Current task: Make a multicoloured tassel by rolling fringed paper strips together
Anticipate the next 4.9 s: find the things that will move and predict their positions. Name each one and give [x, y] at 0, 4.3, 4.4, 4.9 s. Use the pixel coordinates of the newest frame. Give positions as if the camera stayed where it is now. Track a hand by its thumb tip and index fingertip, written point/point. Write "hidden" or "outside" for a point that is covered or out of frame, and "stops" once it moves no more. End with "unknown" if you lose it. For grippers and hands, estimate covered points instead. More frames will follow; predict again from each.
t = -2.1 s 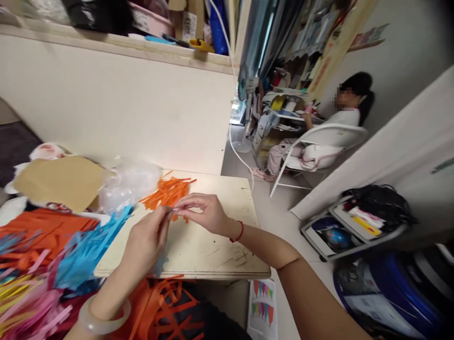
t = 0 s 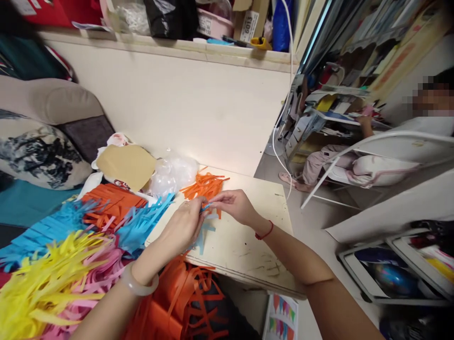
blue fringed paper tassel: [204, 223] [211, 211] stops
right hand: [209, 206]/[209, 202] [240, 217]/[237, 216] [237, 218]/[235, 219] [213, 231]/[212, 231]

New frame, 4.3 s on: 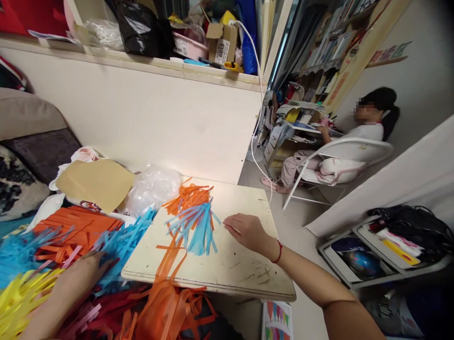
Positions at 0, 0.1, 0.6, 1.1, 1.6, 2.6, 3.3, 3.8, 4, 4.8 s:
blue fringed paper tassel: [196, 224] [196, 224] [194, 224] [195, 225] [184, 209] [186, 212] stops
blue fringed paper tassel: hidden hidden [119, 243] [116, 245] [113, 252] [65, 262] [188, 195] [200, 190] [202, 187] [215, 252]
right hand: [226, 227]/[223, 226] [223, 229]/[221, 230] [199, 246]/[198, 246] [205, 233]/[206, 233] [190, 210]/[191, 209] [45, 233]/[38, 232] [196, 184]/[194, 173] [219, 186]/[217, 180] [217, 192]/[215, 191] [234, 263]/[226, 263]

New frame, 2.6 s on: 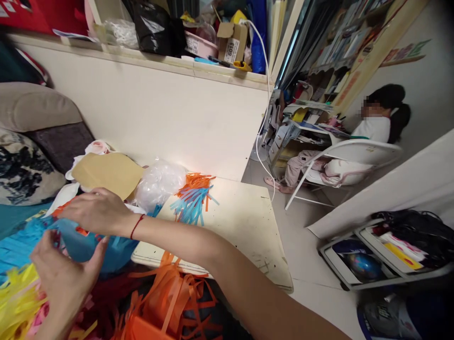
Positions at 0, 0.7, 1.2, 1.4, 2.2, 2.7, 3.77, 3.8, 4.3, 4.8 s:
blue fringed paper tassel: [85, 242] [196, 188] [207, 184] [208, 181] [219, 243] [217, 238] [218, 243] stops
left hand: [107, 239]/[54, 224] [173, 207]/[188, 183] [178, 197]/[186, 188] [185, 198]/[192, 187] [209, 264]/[215, 257] [208, 237]/[198, 245] [209, 262]/[219, 248] [210, 263]/[219, 249] [214, 257]/[220, 247] [211, 252]/[215, 247]
right hand: [69, 215]/[63, 214] [204, 177]/[202, 167] [225, 181]/[223, 175] [222, 187]/[220, 185] [236, 254]/[229, 255] [231, 232]/[233, 236] [226, 237]/[231, 239] [226, 237]/[231, 239] [226, 253]/[218, 243] [225, 249]/[224, 247]

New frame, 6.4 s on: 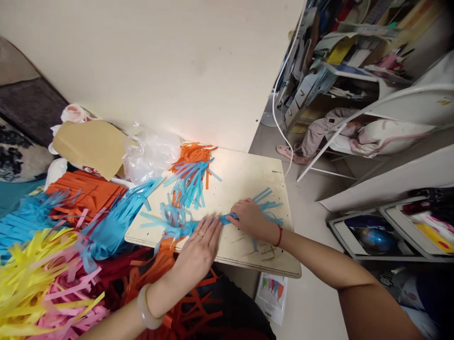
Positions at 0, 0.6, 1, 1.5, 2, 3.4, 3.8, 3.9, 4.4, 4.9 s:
blue fringed paper tassel: [222, 220] [222, 219] [222, 219] [219, 218] [217, 222] [213, 222] [221, 219] [218, 220] [215, 221] [214, 223]
left hand: [211, 241]/[222, 224] [214, 242]/[219, 222] [213, 242]/[218, 222] [207, 223]/[215, 217] [203, 228]/[205, 223] [201, 227]/[209, 224] [206, 224]/[205, 228] [207, 220]/[205, 226] [203, 225]/[205, 227] [196, 226]/[197, 228]
right hand: [226, 218]/[234, 218] [228, 216]/[233, 220] [229, 216]/[234, 221] [222, 223]/[219, 222] [232, 221]/[231, 223] [223, 223]/[214, 215] [237, 222]/[231, 214] [228, 219]/[223, 214] [226, 220]/[224, 219] [232, 219]/[235, 222]

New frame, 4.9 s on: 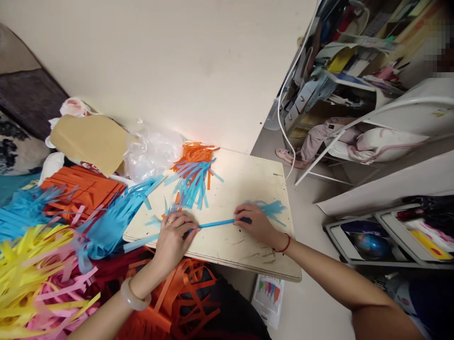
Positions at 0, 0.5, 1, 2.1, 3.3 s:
blue fringed paper tassel: [216, 224] [216, 223] [217, 220] [197, 220] [125, 218]
left hand: [197, 227]/[198, 228] [198, 223]/[195, 228] [204, 226]/[208, 227] [188, 204]/[195, 194] [70, 207]/[91, 205]
right hand: [233, 221]/[236, 224] [235, 216]/[237, 219] [235, 216]/[226, 216] [192, 229]/[190, 229] [158, 151]/[159, 152]

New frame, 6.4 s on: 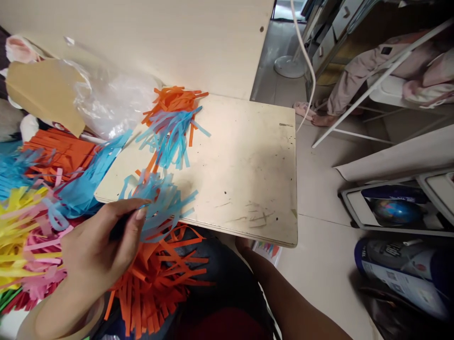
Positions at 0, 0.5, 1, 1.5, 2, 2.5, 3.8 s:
blue fringed paper tassel: [156, 201] [156, 202] [151, 199] [132, 256] [116, 221] [125, 205] [152, 125]
left hand: [140, 213]/[149, 205] [136, 215]/[146, 207] [148, 209]/[157, 205] [106, 283]/[118, 287] [111, 251]/[134, 246] [144, 223]/[155, 222] outside

